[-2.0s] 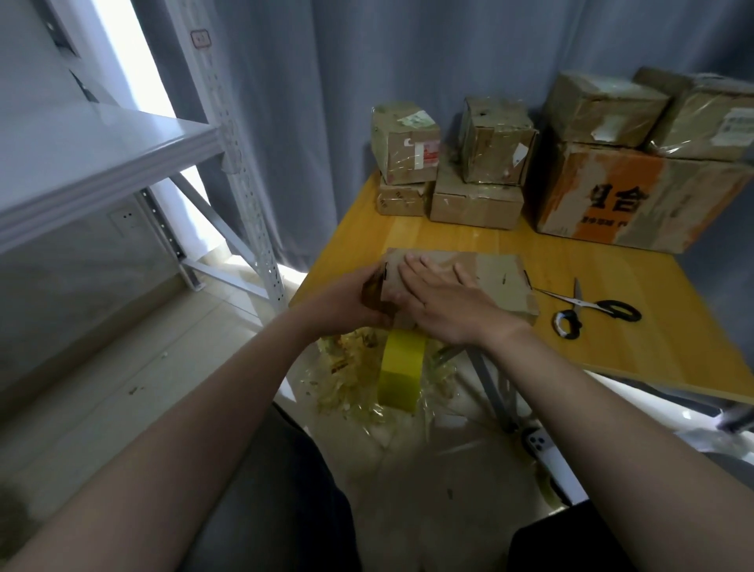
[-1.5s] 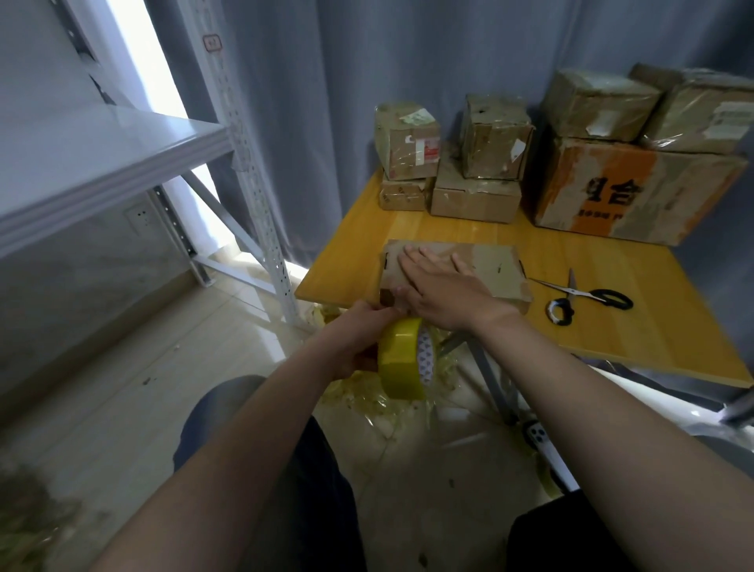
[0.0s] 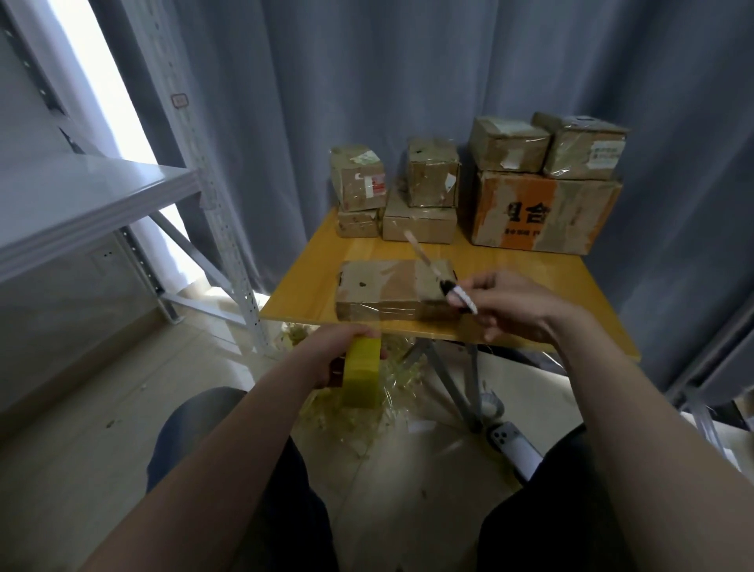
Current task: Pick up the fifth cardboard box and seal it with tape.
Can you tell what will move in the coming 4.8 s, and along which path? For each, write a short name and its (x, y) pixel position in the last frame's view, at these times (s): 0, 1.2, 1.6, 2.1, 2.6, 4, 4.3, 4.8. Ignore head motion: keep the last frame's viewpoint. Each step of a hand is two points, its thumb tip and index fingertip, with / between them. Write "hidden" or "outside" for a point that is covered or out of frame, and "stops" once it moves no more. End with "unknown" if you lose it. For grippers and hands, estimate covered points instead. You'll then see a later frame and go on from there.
flat brown cardboard box: (396, 289) (396, 289) (396, 289) (396, 289) (396, 289) (401, 296) (392, 268) (418, 147)
yellow tape roll: (360, 372) (354, 375) (347, 384) (374, 385) (343, 340) (314, 292) (324, 284) (355, 268)
black-handled scissors: (445, 283) (403, 333) (409, 343) (509, 284) (500, 294) stops
left hand: (377, 333)/(379, 342) (372, 334)/(376, 339) (371, 346)/(371, 352) (402, 344)/(397, 346) (367, 295)/(359, 302) (314, 254)/(313, 259) (322, 250)/(324, 254) (358, 235)/(372, 242)
right hand: (448, 300)/(447, 304) (405, 346)/(411, 347) (412, 357)/(427, 361) (496, 280)/(507, 302) (451, 258)/(437, 254) (379, 341)/(335, 284) (383, 269)/(365, 250) (447, 170)/(447, 126)

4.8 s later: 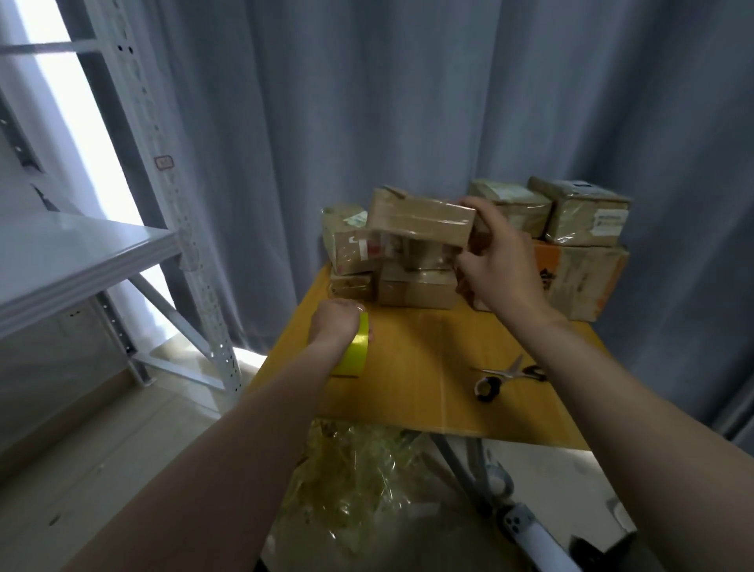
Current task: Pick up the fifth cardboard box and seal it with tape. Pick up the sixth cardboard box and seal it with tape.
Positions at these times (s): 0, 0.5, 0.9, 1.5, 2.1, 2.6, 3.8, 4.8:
flat brown cardboard box: (421, 221) (421, 186) (425, 208) stops
yellow tape roll: (350, 344) (375, 324) (365, 326) (436, 330) (434, 328) (462, 337) (393, 363) (410, 469)
cardboard box with white shipping label: (514, 208) (514, 208) (514, 208) (514, 208) (512, 202) (519, 190) (476, 281) (400, 361)
left hand: (354, 308)/(369, 316) (390, 294)/(394, 301) (366, 293)/(375, 299) (442, 293)/(453, 300) (446, 292)/(451, 301) (475, 304)/(480, 313) (385, 315)/(408, 325) (428, 394)/(441, 423)
right hand: (454, 247)/(454, 203) (443, 208)/(441, 172) (467, 241)/(470, 193) (530, 215)/(549, 167) (479, 215)/(504, 205) (478, 215)/(499, 218) (539, 278)/(509, 283) (488, 340)/(477, 354)

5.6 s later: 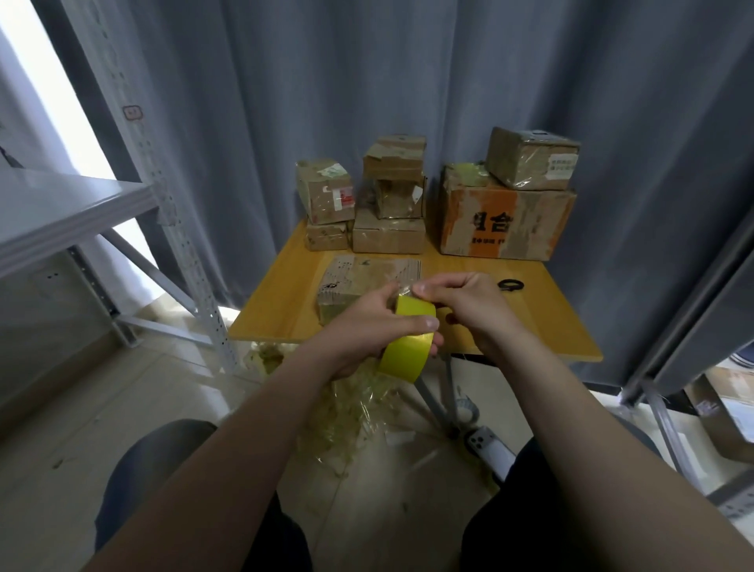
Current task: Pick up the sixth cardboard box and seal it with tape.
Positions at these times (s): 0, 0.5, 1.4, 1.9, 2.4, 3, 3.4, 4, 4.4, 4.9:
yellow tape roll: (408, 337) (394, 380) (403, 358) (399, 359) (411, 358) (413, 361) (413, 360) (414, 362) (425, 359) (422, 355)
left hand: (434, 321)/(411, 290) (423, 331)/(419, 344) (418, 308)/(423, 326) (417, 314)/(419, 337) (424, 313)/(430, 333) (425, 314)/(428, 333) (425, 317)/(430, 335) (429, 323)/(427, 339) (439, 315)/(442, 341) (402, 321)/(387, 262)
right hand: (416, 285)/(415, 286) (420, 239)/(420, 240) (410, 235)/(414, 237) (412, 253)/(414, 256) (419, 240)/(433, 221) (378, 268)/(394, 253) (381, 249)/(389, 263) (404, 232)/(408, 236) (423, 310)/(423, 349) (413, 321)/(417, 344)

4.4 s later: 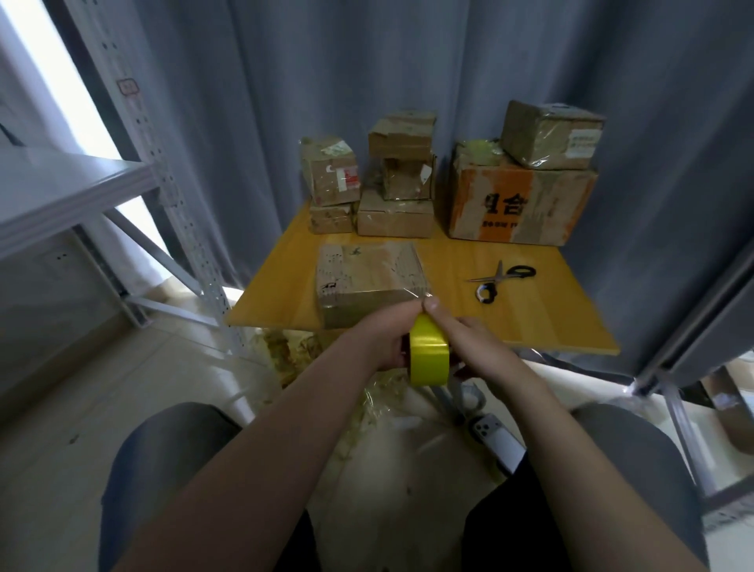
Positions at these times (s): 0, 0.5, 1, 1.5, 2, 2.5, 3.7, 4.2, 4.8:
yellow tape roll: (428, 349) (424, 345) (422, 347) (420, 387) (424, 359) (421, 305) (431, 291) (403, 221) (400, 227)
cardboard box with white shipping label: (372, 283) (372, 283) (374, 282) (376, 285) (375, 287) (370, 277) (371, 286) (364, 267) (365, 274)
left hand: (444, 304)/(446, 330) (404, 310)/(390, 247) (396, 318)/(379, 249) (396, 314)/(382, 253) (388, 281)/(368, 267) (387, 239)/(399, 218) (396, 254)/(430, 243) (388, 288)/(378, 217) (391, 287)/(374, 231)
right hand: (427, 298)/(426, 339) (416, 310)/(419, 333) (426, 305)/(413, 327) (426, 347)/(411, 373) (426, 322)/(414, 342) (420, 269)/(413, 280) (432, 263)/(421, 271) (406, 192)/(398, 210) (386, 190)/(386, 219)

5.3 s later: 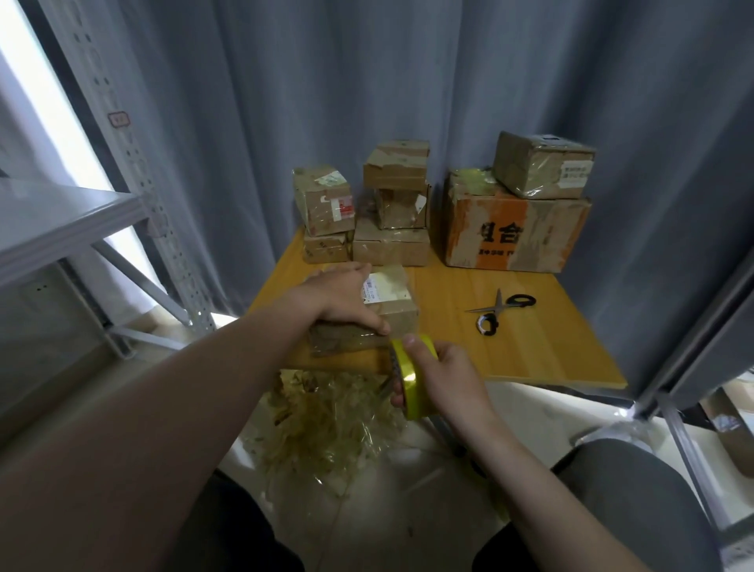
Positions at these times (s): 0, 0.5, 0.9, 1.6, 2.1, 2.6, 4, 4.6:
yellow tape roll: (411, 375) (414, 392) (412, 392) (427, 359) (423, 270) (414, 263) (432, 337) (420, 272)
cardboard box with white shipping label: (364, 309) (363, 317) (361, 318) (368, 321) (366, 293) (362, 299) (374, 316) (382, 326)
left hand: (391, 330)/(368, 263) (386, 344)/(402, 274) (389, 332)/(414, 306) (397, 310)/(426, 289) (390, 258)/(393, 260) (389, 306)/(385, 254) (404, 293)/(431, 262) (409, 345)/(396, 283)
right hand: (407, 333)/(403, 356) (406, 351)/(403, 374) (404, 353)/(399, 377) (431, 338)/(425, 344) (434, 241)/(426, 252) (414, 219)/(406, 249) (440, 307)/(431, 318) (416, 270)/(410, 272)

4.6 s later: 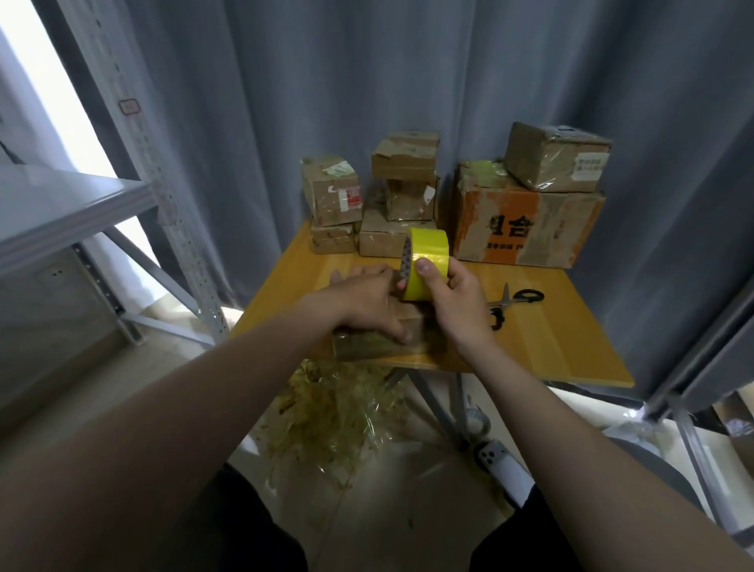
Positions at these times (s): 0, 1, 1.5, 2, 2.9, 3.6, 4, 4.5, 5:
yellow tape roll: (425, 264) (428, 380) (431, 388) (431, 388) (445, 357) (420, 242) (423, 251) (399, 364) (388, 402)
cardboard box with white shipping label: (385, 318) (385, 314) (382, 314) (385, 315) (388, 320) (379, 308) (365, 267) (375, 293) (377, 297)
left hand: (412, 338)/(401, 275) (402, 345)/(394, 268) (396, 332)/(396, 266) (404, 341)/(394, 272) (417, 326)/(391, 279) (404, 312)/(392, 268) (397, 296)/(388, 232) (383, 318)/(375, 283) (383, 318)/(387, 283)
right hand: (421, 262)/(415, 264) (420, 350)/(423, 369) (379, 306)/(401, 286) (383, 256)/(388, 287) (439, 348)/(449, 379) (427, 213)/(411, 238) (432, 235)/(421, 259) (401, 343)/(414, 381) (402, 348)/(421, 392)

